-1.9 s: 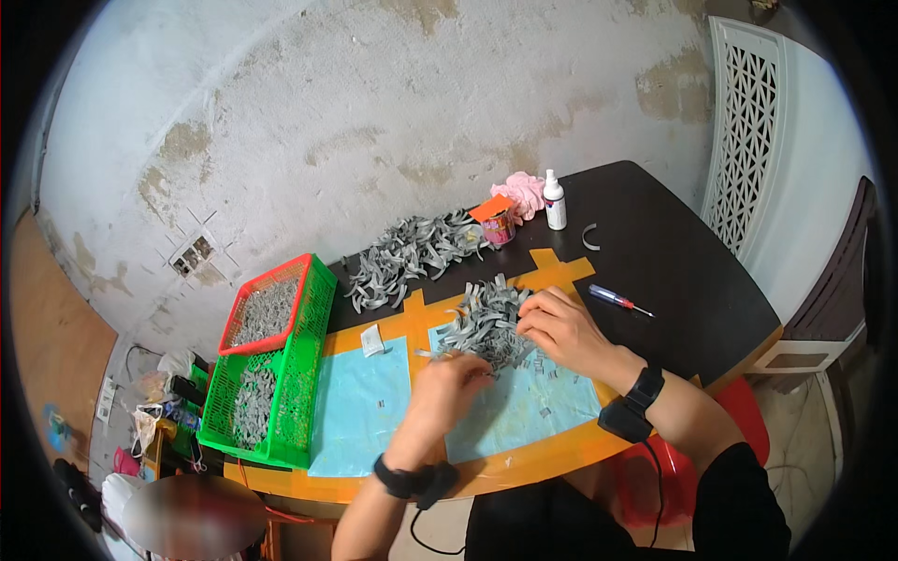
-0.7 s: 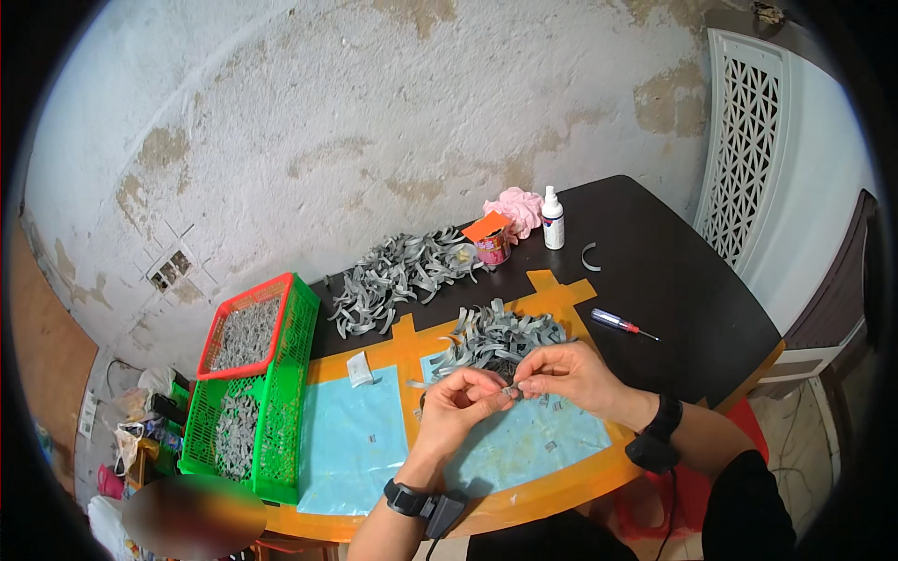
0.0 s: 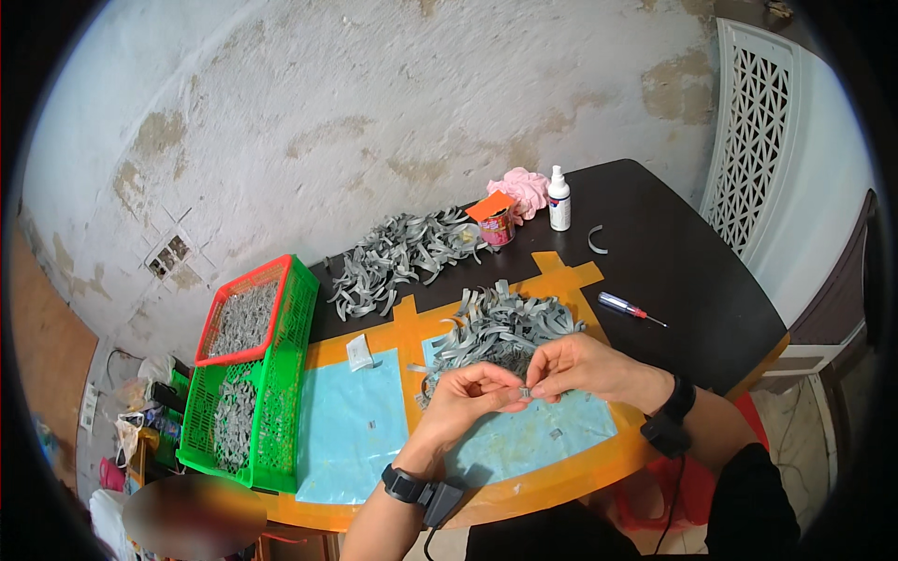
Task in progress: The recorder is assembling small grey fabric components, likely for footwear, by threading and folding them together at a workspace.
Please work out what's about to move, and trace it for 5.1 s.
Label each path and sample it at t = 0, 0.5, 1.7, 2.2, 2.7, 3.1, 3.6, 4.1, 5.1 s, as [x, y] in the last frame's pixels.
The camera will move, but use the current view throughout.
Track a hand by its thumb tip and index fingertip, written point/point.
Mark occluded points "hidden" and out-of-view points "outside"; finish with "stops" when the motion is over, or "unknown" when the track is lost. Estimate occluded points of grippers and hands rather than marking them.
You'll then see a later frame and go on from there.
grey fabric strip: [528, 391] [531, 395] [524, 389] [526, 395] [525, 390] [528, 390] [519, 383] [515, 360] [521, 376]
right hand: [540, 391]/[535, 386] [543, 394]/[536, 382] [544, 384]/[529, 384] [548, 403]/[540, 401] [537, 384]/[535, 381] [536, 384]/[534, 381] [532, 384]/[529, 381] [542, 375]/[540, 371] [534, 377]/[523, 369]

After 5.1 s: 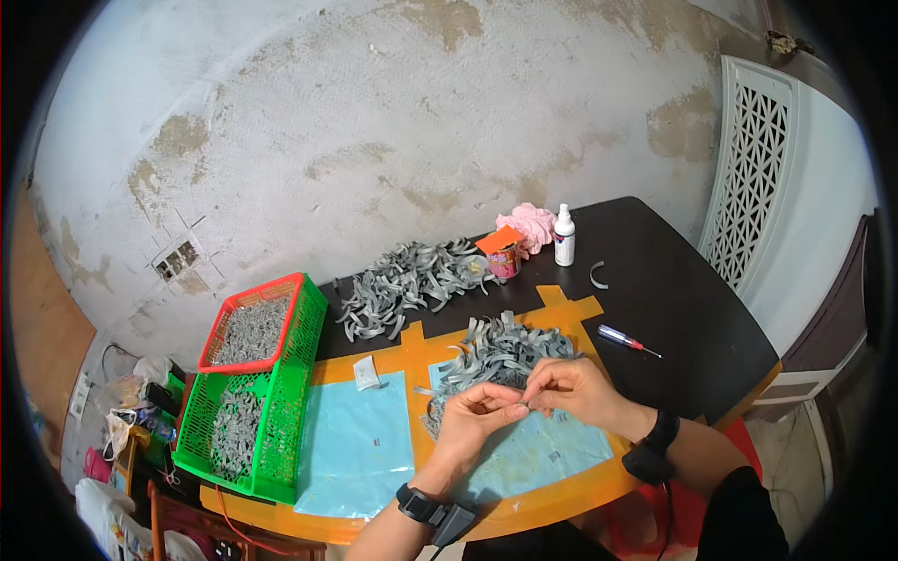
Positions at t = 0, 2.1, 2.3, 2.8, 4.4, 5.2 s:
grey fabric strip: [525, 401] [528, 402] [527, 404] [529, 413] stops
left hand: [523, 412]/[518, 399] [527, 411]/[523, 397] [528, 411]/[524, 397] [530, 423]/[531, 408] [530, 425]/[526, 410] [534, 431]/[530, 413]

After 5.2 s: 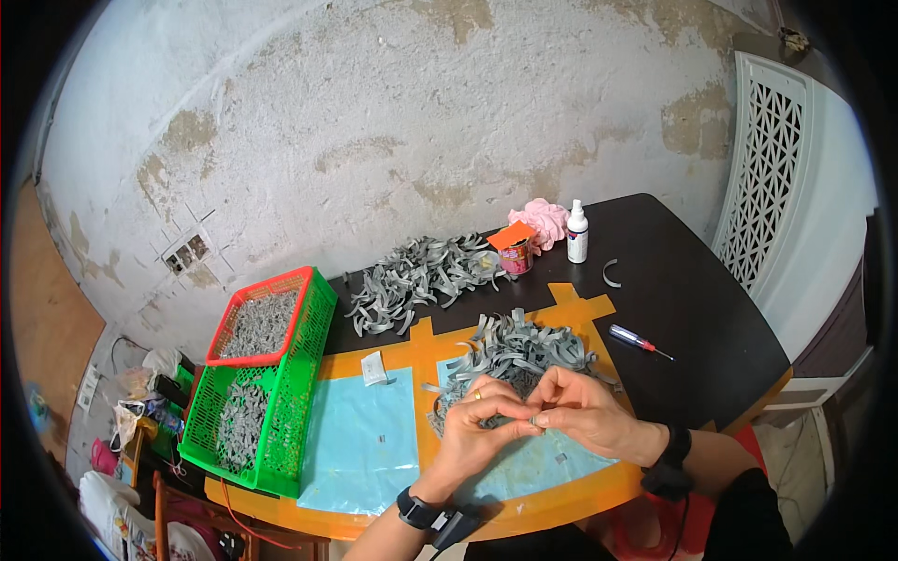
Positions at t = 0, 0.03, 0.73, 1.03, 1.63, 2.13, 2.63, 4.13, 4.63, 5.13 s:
left hand: [540, 432]/[536, 414] [540, 432]/[536, 414] [533, 428]/[529, 415] [522, 419]/[522, 408] [516, 419]/[521, 410] [518, 421]/[522, 413] stops
right hand: [544, 417]/[544, 399] [544, 416]/[545, 398] [545, 418]/[554, 394] [547, 412]/[560, 386] [542, 413]/[559, 388] [540, 416]/[556, 394] stops

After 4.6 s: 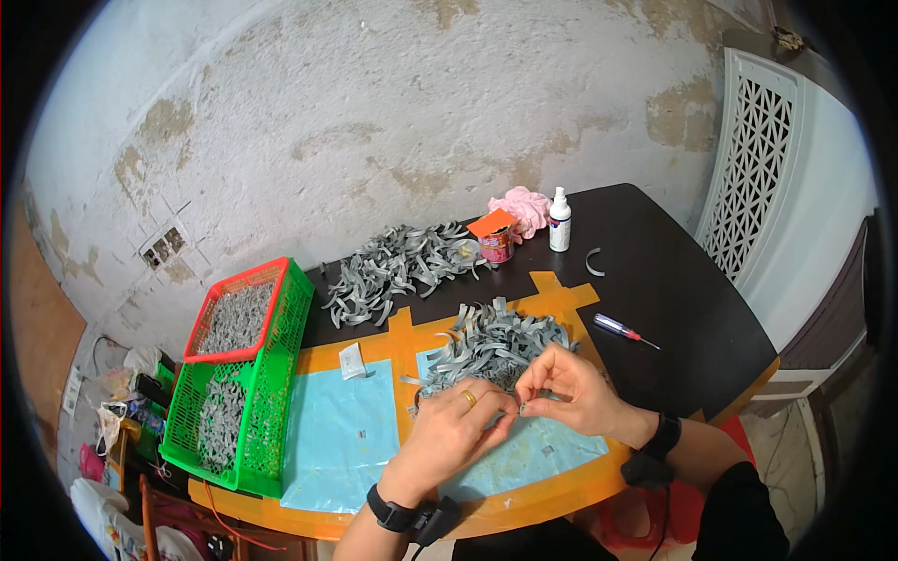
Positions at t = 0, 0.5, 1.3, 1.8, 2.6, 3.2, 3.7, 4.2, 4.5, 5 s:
grey fabric strip: [522, 408] [515, 405] [511, 401] [514, 395] [512, 397] [519, 396] [508, 394] [202, 399] hidden hidden
grey fabric strip: hidden hidden hidden hidden hidden hidden hidden hidden [507, 383] [529, 373]
left hand: [505, 419]/[507, 408] [507, 416]/[504, 404] [501, 403]/[496, 395] [505, 399]/[495, 391] [508, 396]/[505, 393] [514, 391]/[516, 394] [495, 381]/[498, 380] [205, 384]/[200, 378] [389, 411]/[391, 394] [470, 409]/[470, 400]
right hand: [529, 411]/[543, 387] [526, 407]/[536, 385] [522, 402]/[517, 395] [526, 401]/[528, 398] [524, 400]/[521, 397] [533, 394]/[532, 394] [521, 398]/[525, 392] [525, 396]/[517, 390] [523, 385]/[517, 380] [542, 356]/[528, 353]

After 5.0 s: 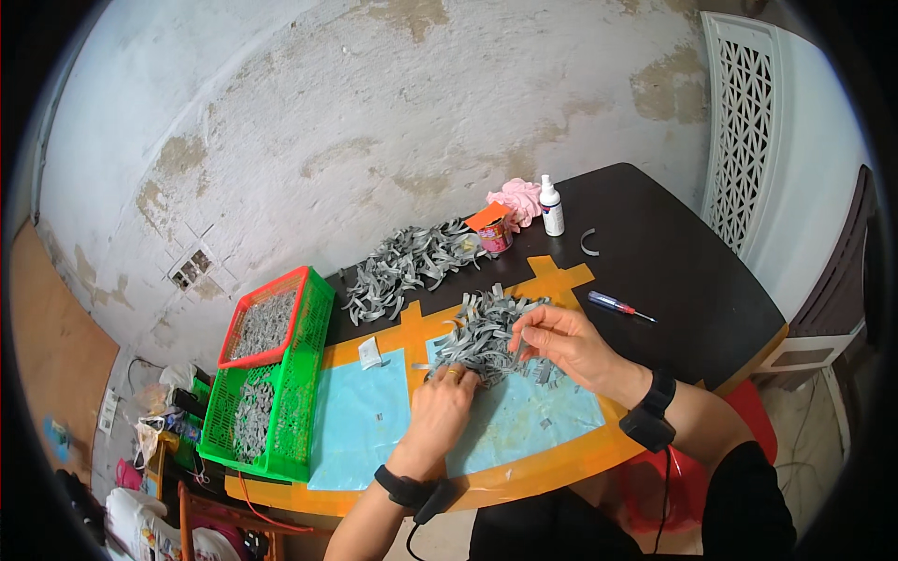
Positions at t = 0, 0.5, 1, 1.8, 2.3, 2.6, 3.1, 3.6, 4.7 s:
grey fabric strip: [519, 349] [519, 347] [513, 355] [503, 367] [503, 371] [506, 370] stops
left hand: [475, 389]/[475, 381] [504, 363]/[508, 356] [494, 364]/[506, 353] [492, 361]/[490, 342] [503, 372]/[505, 356] [506, 378]/[505, 362] stops
right hand: [529, 333]/[517, 331] [534, 327]/[530, 325] [527, 353]/[517, 347] [516, 363]/[512, 363] [518, 366]/[517, 359] [518, 367]/[515, 362] [522, 363]/[517, 360] stops

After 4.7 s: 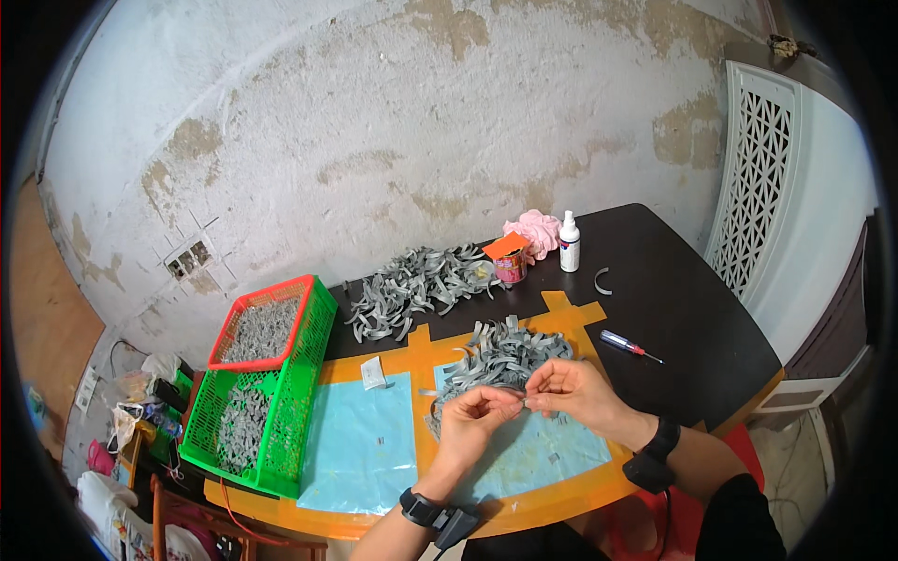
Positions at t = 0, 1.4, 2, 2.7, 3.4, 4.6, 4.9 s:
right hand: [535, 401]/[534, 390] [543, 409]/[531, 407] [539, 408]/[536, 409] [538, 406]/[537, 400] [538, 408]/[536, 407] [536, 404]/[536, 395] [535, 403]/[533, 395]

